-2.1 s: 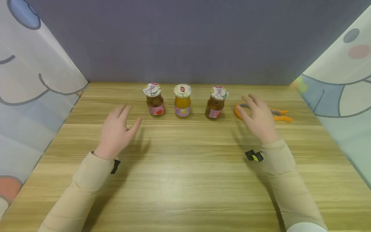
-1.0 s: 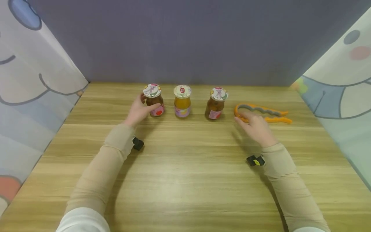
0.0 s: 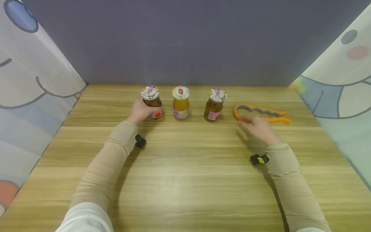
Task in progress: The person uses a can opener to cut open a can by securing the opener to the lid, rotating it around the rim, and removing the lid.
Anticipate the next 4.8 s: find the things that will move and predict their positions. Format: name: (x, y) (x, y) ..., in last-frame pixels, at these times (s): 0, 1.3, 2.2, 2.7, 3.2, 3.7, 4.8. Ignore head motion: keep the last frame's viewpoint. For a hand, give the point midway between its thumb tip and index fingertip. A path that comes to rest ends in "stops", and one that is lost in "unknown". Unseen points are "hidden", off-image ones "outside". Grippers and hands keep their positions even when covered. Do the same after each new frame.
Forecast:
glass jar of brown fruit with pink label: (154, 106) (183, 128) (187, 130) stops
white patterned jar lid: (150, 92) (183, 113) (187, 115) stops
left hand: (155, 103) (189, 127) stops

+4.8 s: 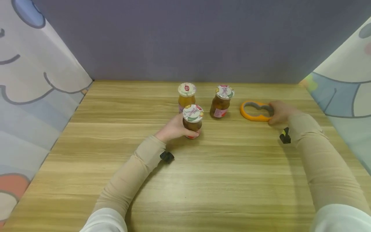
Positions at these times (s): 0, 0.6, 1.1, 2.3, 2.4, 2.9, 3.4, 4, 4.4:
orange and gray jar opener: (263, 112) (265, 111) (269, 109) (269, 91) (268, 91) (263, 89) (249, 90) (235, 95) (224, 98)
right hand: (273, 115) (276, 118) (281, 115) (273, 102) (271, 101) (264, 96) (252, 95) (242, 103) (229, 105)

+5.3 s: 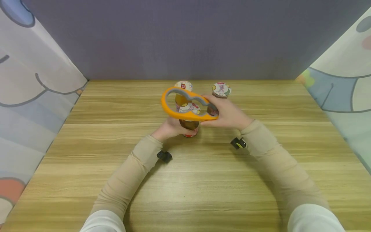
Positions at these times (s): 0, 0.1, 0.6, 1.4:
right hand: (199, 112) (198, 112) (193, 110) (190, 106)

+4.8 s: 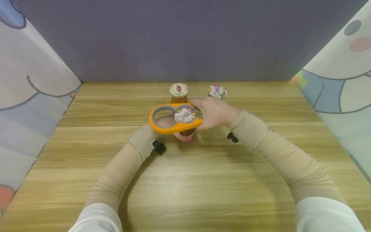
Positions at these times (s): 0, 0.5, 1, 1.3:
left hand: (190, 125) (191, 132) (190, 127) unknown

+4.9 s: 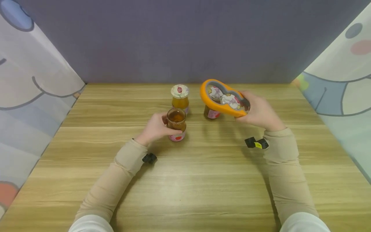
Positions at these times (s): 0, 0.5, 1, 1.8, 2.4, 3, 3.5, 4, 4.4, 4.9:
glass jar of brown fruit with pink label: (177, 126) (157, 111) (148, 105) (148, 103) (148, 102) (147, 98) stops
white patterned jar lid: (231, 101) (230, 101) (229, 102) (229, 104) (228, 105) (229, 104) (227, 104) (215, 107) (199, 108) (187, 109)
orange and gray jar opener: (229, 101) (229, 101) (228, 102) (227, 104) (226, 104) (227, 104) (224, 104) (213, 107) (196, 108) (184, 109)
left hand: (180, 126) (161, 110) (152, 103) (150, 99) (150, 99) (134, 90) (131, 85) (157, 96) (170, 104) (177, 109)
right hand: (238, 106) (238, 107) (237, 108) (236, 108) (235, 109) (236, 108) (234, 107) (223, 112) (205, 111) (193, 112)

